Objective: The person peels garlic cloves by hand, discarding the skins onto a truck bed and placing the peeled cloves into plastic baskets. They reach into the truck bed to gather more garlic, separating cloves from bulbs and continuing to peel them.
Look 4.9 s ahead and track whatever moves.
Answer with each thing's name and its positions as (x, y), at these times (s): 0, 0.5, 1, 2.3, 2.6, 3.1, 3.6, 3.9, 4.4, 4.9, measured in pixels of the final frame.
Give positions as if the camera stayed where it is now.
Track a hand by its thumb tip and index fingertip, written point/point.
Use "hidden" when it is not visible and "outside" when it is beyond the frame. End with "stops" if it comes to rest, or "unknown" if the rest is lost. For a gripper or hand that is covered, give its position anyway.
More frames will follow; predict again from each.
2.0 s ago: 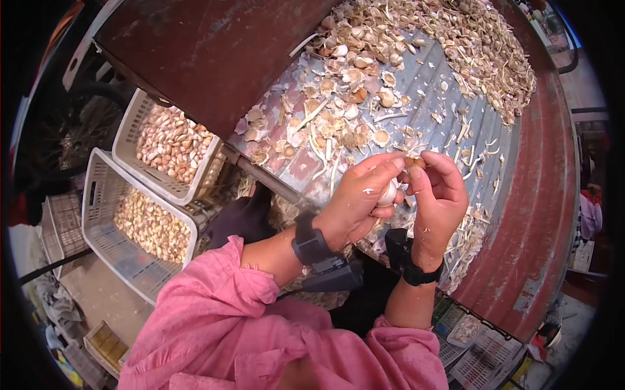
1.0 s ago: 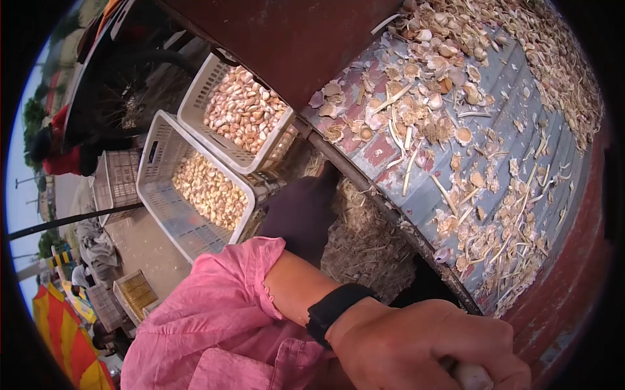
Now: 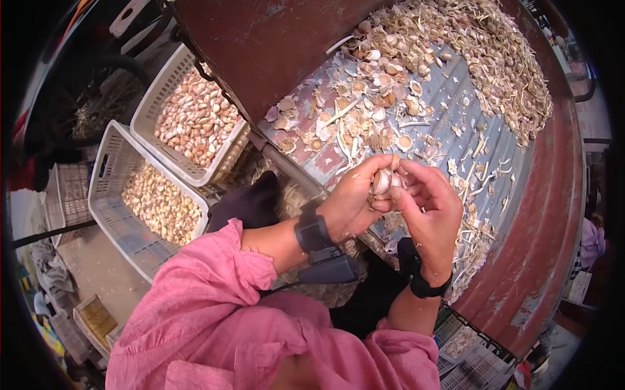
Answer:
handful of garlic cloves: (385, 183) (369, 175) hidden hidden hidden hidden hidden hidden hidden hidden
small garlic clove: (405, 185) (425, 128) (362, 286) (337, 251) hidden hidden hidden hidden hidden hidden
garlic bulb piece with stem: hidden hidden hidden hidden (388, 104) (410, 160) (409, 167) (410, 169) hidden hidden
small garlic bulb piece: hidden hidden hidden hidden hidden hidden hidden hidden (368, 140) (399, 171)
left hand: (386, 157)/(397, 167) (367, 150)/(376, 159) (153, 120)/(180, 120) (329, 260)/(336, 247) (376, 161)/(388, 164) (388, 154)/(402, 170) (408, 181)/(412, 188) (400, 162)/(407, 167) (347, 135)/(358, 136) (395, 156)/(398, 166)
right hand: (403, 188)/(406, 166) (420, 127)/(422, 124) (359, 293)/(364, 278) (391, 248)/(393, 235) (389, 109)/(397, 114) (408, 168)/(409, 154) (415, 180)/(406, 179) (412, 175)/(421, 162) (385, 144)/(379, 128) (402, 168)/(398, 158)

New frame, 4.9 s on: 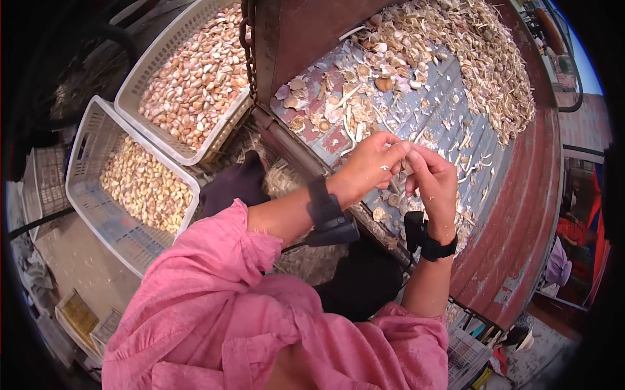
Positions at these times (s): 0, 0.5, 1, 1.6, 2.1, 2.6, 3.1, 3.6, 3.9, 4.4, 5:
small garlic bulb piece: (407, 156) (413, 165) (420, 159) (426, 159) hidden hidden hidden hidden hidden hidden hidden
brown garlic bulb piece: (384, 84) (384, 84) (384, 84) (384, 84) (375, 79) (420, 147) (429, 157) (424, 165) (427, 167) (424, 153) hidden
left hand: (407, 143)/(406, 152) (411, 150)/(411, 154) (400, 134)/(403, 131) (400, 143)/(409, 152) (374, 106)/(378, 108) (414, 153)/(416, 138) (421, 155)/(425, 159) (420, 171)/(419, 165) (420, 173)/(418, 161) (419, 152)/(421, 153) (422, 176)/(428, 178)
right hand: (411, 154)/(406, 144) (417, 172)/(418, 155) (422, 168)/(424, 149) (429, 164)/(426, 150) (376, 79)/(377, 75) (426, 154)/(426, 146) (448, 161)/(438, 152) (425, 171)/(421, 162) (427, 171)/(421, 163) (451, 167)/(440, 155) (440, 164)/(434, 160)

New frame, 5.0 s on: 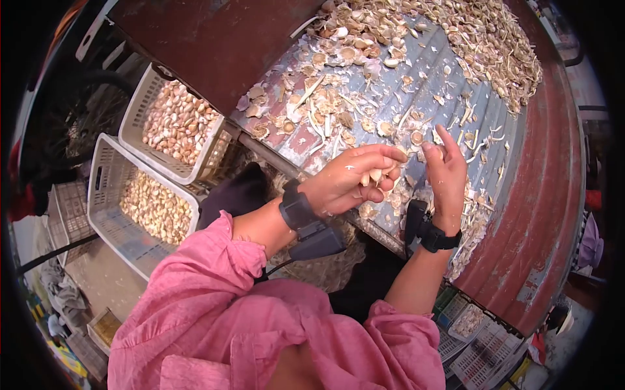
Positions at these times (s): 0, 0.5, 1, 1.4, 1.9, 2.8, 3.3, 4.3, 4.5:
handful of peeled garlic cloves: (376, 175) (350, 135) (352, 130) (353, 137) (350, 121) (374, 171) (383, 158) (372, 171) (332, 173)
pale garlic clove: (392, 62) (392, 62) (400, 81) (378, 121) hidden hidden hidden hidden hidden
white garlic bulb piece: hidden hidden hidden hidden (393, 44) (397, 153) (400, 143) hidden hidden
left hand: (392, 161)/(404, 163) (345, 113)/(361, 114) (349, 111)/(363, 113) (346, 109)/(369, 113) (350, 102)/(359, 106) (396, 151)/(392, 164) (395, 140)/(403, 149) (369, 141)/(381, 147) (326, 143)/(339, 149)
right hand: (424, 144)/(418, 141) (409, 79)/(405, 70) (403, 84)/(397, 78) (383, 129)/(379, 113) (392, 46)/(391, 43) (400, 159)/(395, 144) (449, 136)/(423, 152) (392, 163)/(393, 129) (409, 165)/(413, 131)

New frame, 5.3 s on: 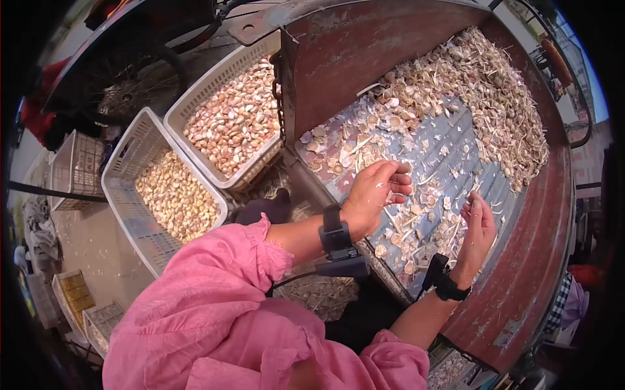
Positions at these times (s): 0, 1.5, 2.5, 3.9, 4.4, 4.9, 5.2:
slender garlic clove: hidden (438, 214) (413, 208) hidden hidden hidden hidden
garlic clove cluster: hidden hidden hidden (443, 114) (426, 191) (456, 205) (449, 206)
left hand: (395, 165)/(407, 171) (420, 176)/(428, 184) (412, 191)/(427, 200) (398, 153)/(408, 158) (422, 190)/(421, 192) (421, 181)/(430, 187) (416, 181)/(427, 182)
right hand: (478, 203)/(474, 194) (442, 213)/(435, 205) (436, 198)/(440, 189) (445, 113)/(442, 109) (423, 196)/(425, 186) (469, 203)/(463, 189) (461, 207)/(457, 194)

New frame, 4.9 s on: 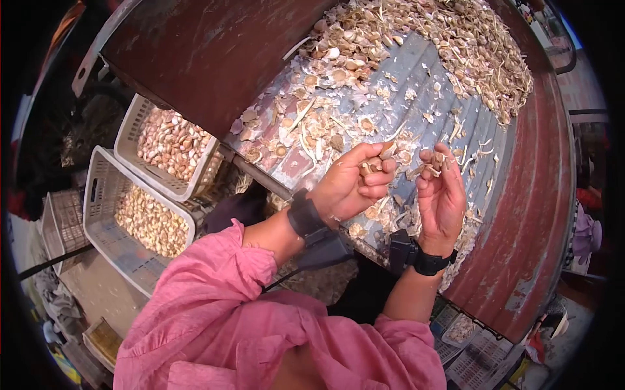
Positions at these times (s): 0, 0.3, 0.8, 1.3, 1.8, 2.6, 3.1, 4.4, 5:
garlic clove cluster: (433, 166) (424, 169) (425, 186) (402, 176) (404, 183) hidden hidden hidden hidden
white garlic clove: hidden hidden hidden hidden hidden hidden hidden (335, 105) (106, 261)
left hand: (379, 145)/(392, 151) (372, 148)/(387, 146) (141, 234)/(145, 236) (396, 182)/(405, 191) (403, 185)/(413, 178) (334, 124)/(343, 117) (347, 162)/(355, 160) (313, 130)/(330, 132) (310, 130)/(324, 136)
right hand: (450, 161)/(439, 143) (440, 168)/(431, 151) (431, 187)/(433, 156) (410, 178)/(406, 160) (419, 175)/(416, 175) (372, 92)/(367, 96) (354, 103)/(353, 101) (352, 113)/(349, 101) (313, 76)/(309, 66)

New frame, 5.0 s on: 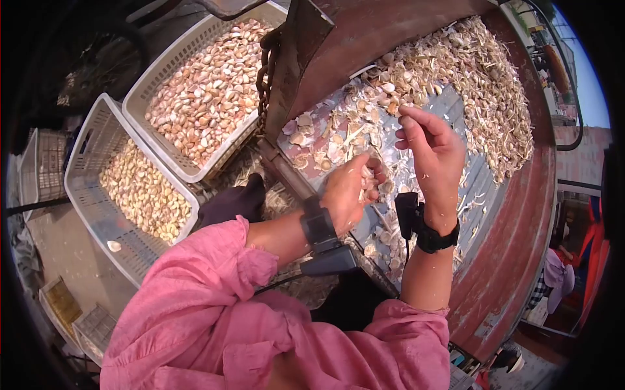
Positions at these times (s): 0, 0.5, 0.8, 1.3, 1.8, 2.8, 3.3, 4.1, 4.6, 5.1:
handful of garlic cloves: (368, 183) (374, 185) (377, 186) (388, 189) (401, 199) (378, 182) (359, 171) (351, 164) (355, 172) (366, 190)
papery garlic clove: hidden hidden (391, 132) (414, 166) (413, 182) hidden hidden hidden hidden hidden
left hand: (367, 157)/(378, 166) (376, 162)/(384, 170) (377, 165)/(385, 172) (393, 166)/(400, 168) (407, 174)/(412, 181) (379, 163)/(387, 162) (356, 154)/(367, 157) (345, 136)/(359, 142) (352, 148)/(361, 155) (362, 160)/(380, 166)
right hand: (408, 122)/(404, 110) (410, 125)/(411, 113) (382, 135)/(386, 126) (416, 169)/(416, 152) (414, 191)/(419, 169) (389, 119)/(393, 117) (411, 135)/(408, 131) (367, 127)/(366, 111) (363, 132)/(362, 122) (392, 182)/(387, 169)

